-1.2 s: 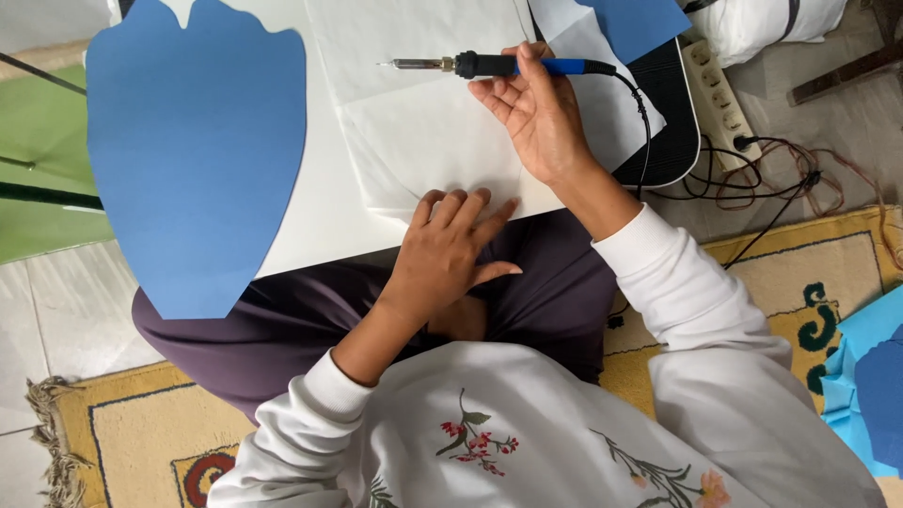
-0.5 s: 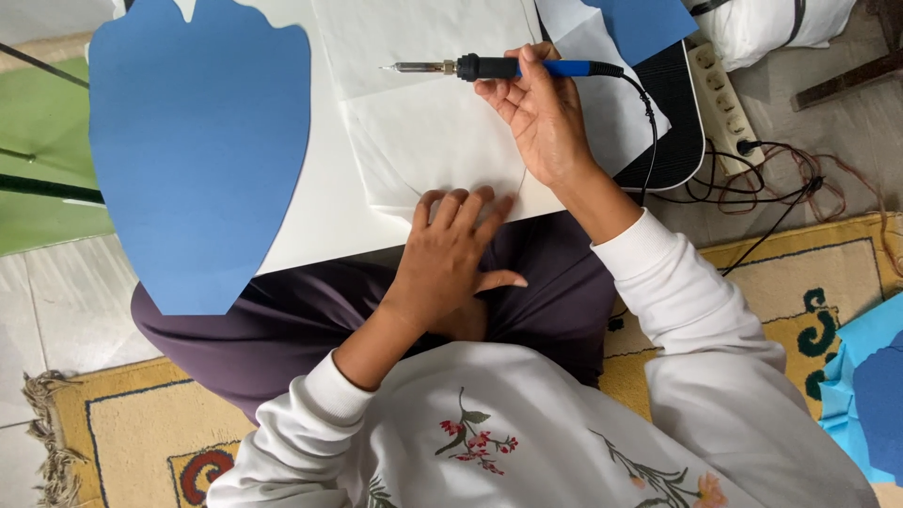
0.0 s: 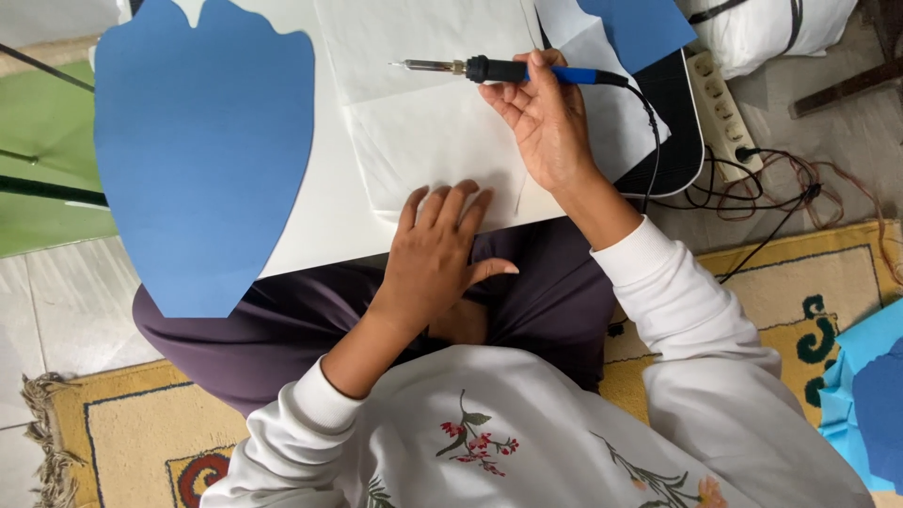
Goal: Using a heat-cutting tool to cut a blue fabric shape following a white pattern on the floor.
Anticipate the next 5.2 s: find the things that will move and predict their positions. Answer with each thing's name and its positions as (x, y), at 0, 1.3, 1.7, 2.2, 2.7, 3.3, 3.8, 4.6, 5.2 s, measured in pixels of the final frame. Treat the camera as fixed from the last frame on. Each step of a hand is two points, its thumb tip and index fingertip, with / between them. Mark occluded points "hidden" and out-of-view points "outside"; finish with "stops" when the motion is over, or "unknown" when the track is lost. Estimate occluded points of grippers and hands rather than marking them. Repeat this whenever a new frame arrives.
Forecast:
soldering iron with blue and black handle: (508, 71) (428, 88) (431, 89) (426, 79) (425, 81) (424, 82) (424, 82) (432, 105) (426, 144)
left hand: (522, 266)/(486, 190) (362, 221)/(373, 216) (376, 178)/(341, 176) (386, 186)/(361, 187) (390, 171)/(345, 151) (378, 181)/(340, 154) (377, 181)/(343, 159) (392, 235)/(362, 181) (386, 248)/(354, 187)
right hand: (534, 58)/(523, 67) (457, 77)/(447, 86) (461, 76)/(447, 78) (453, 70)/(442, 71) (454, 71)/(442, 69) (456, 69)/(444, 69) (456, 70)/(444, 69) (452, 103)/(454, 100) (439, 140)/(445, 138)

